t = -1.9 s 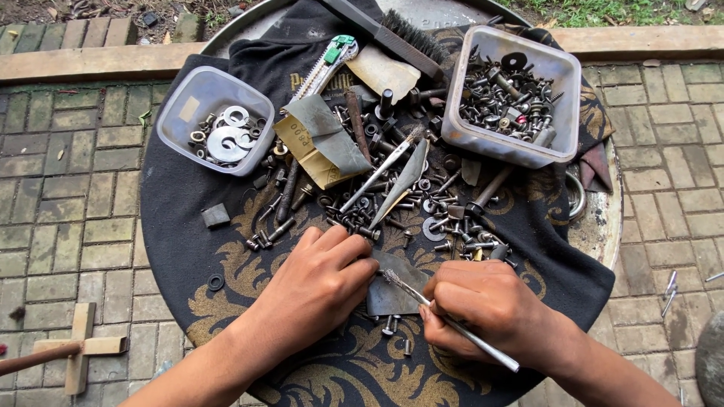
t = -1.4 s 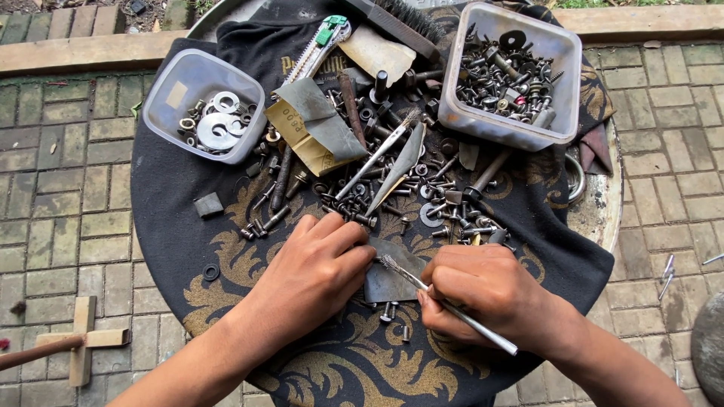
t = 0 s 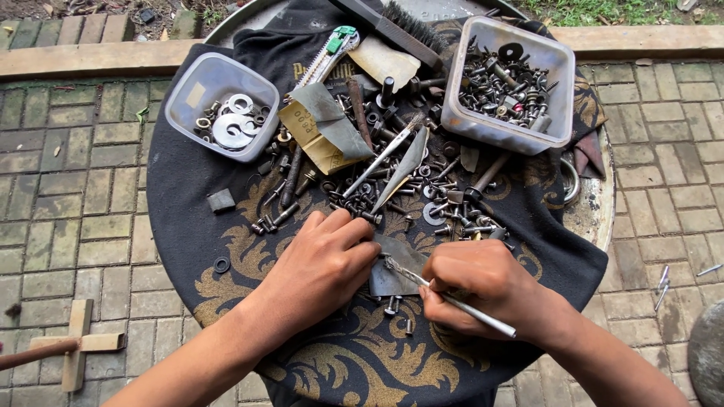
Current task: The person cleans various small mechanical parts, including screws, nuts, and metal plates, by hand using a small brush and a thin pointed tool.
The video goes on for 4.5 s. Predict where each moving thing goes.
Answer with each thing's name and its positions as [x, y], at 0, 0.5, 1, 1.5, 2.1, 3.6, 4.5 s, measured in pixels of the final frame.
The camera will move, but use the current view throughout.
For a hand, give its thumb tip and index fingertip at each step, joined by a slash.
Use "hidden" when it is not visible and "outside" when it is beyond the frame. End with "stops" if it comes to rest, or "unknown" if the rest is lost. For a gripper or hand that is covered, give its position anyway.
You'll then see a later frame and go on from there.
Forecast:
right hand: [419, 285]/[436, 293] [418, 283]/[437, 290] [418, 285]/[451, 292] [420, 285]/[437, 293] [420, 287]/[434, 292] [422, 285]/[444, 293] [424, 283]/[445, 291]

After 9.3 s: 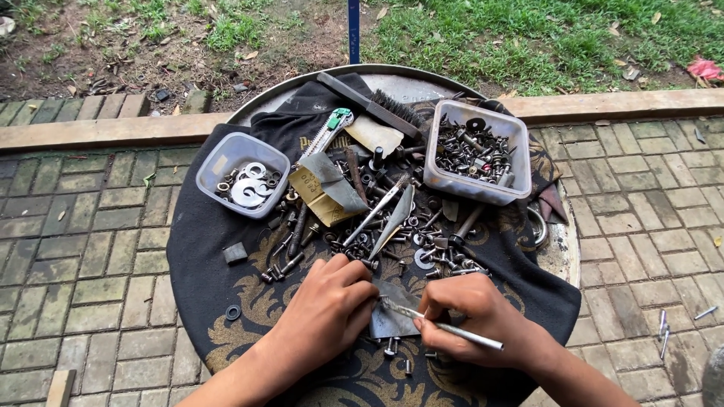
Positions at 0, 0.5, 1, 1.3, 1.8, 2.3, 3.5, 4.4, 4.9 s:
thin metal-handled wire brush: [441, 324] [441, 327] [439, 321] [439, 326] [439, 313] [440, 309] [444, 320] [445, 327] [444, 329]
right hand: [413, 321]/[440, 327] [414, 321]/[435, 329] [412, 318]/[437, 324] [413, 322]/[436, 328] [414, 311]/[431, 317] [412, 306]/[429, 312] [416, 316]/[441, 319] [418, 321]/[443, 327] [417, 321]/[437, 329]

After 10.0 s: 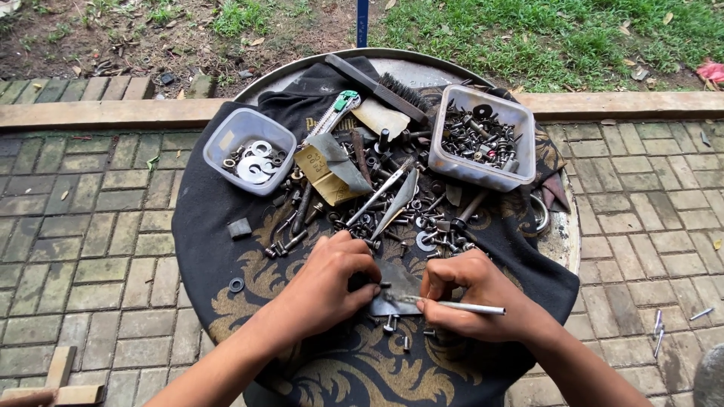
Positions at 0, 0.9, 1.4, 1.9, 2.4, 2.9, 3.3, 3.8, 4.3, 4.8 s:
thin metal-handled wire brush: [446, 304] [445, 284] [435, 292] [434, 293] [435, 269] [443, 281] [440, 288] [437, 291] [435, 292] [438, 297]
small dark screw: [385, 286] [380, 287] [381, 279] [382, 272] [382, 270] [381, 272] stops
left hand: [380, 292]/[377, 285] [370, 293]/[368, 284] [373, 286]/[362, 282] [375, 280]/[361, 278] [377, 279]/[363, 277] [376, 278]/[362, 277] [377, 278]/[371, 272] stops
right hand: [413, 304]/[435, 309] [414, 275]/[427, 280] [406, 279]/[423, 282] [410, 278]/[419, 279] [407, 264]/[410, 263] [413, 269]/[420, 270] [410, 279]/[415, 276] [410, 281]/[413, 280] [408, 282]/[411, 281] [405, 291]/[413, 287]

